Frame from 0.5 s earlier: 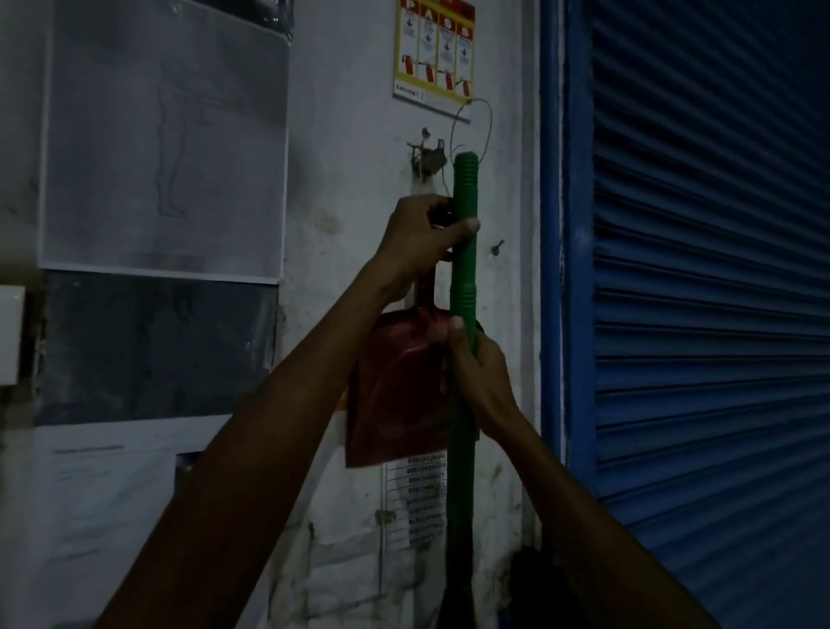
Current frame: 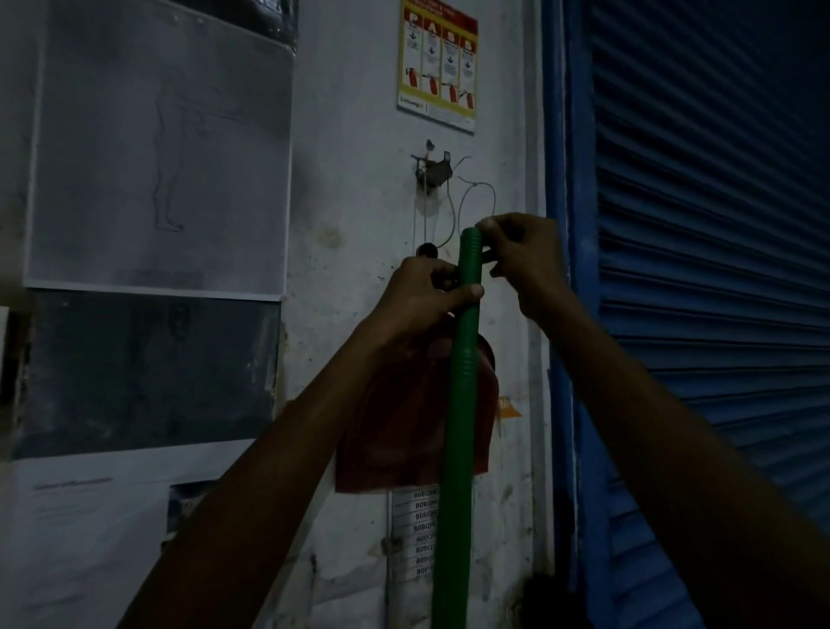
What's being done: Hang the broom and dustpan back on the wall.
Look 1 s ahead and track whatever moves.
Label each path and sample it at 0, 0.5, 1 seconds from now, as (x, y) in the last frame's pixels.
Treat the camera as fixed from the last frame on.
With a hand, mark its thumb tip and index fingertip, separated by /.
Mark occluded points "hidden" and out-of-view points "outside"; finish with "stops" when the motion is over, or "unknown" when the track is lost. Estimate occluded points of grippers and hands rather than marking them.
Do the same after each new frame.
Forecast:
green-handled broom: (458, 447) (464, 380) (471, 360)
left hand: (480, 291)/(465, 278) (445, 165)/(440, 174) (429, 169)/(427, 178)
right hand: (484, 221)/(479, 229) (455, 168)/(452, 186) (454, 182)/(460, 183)

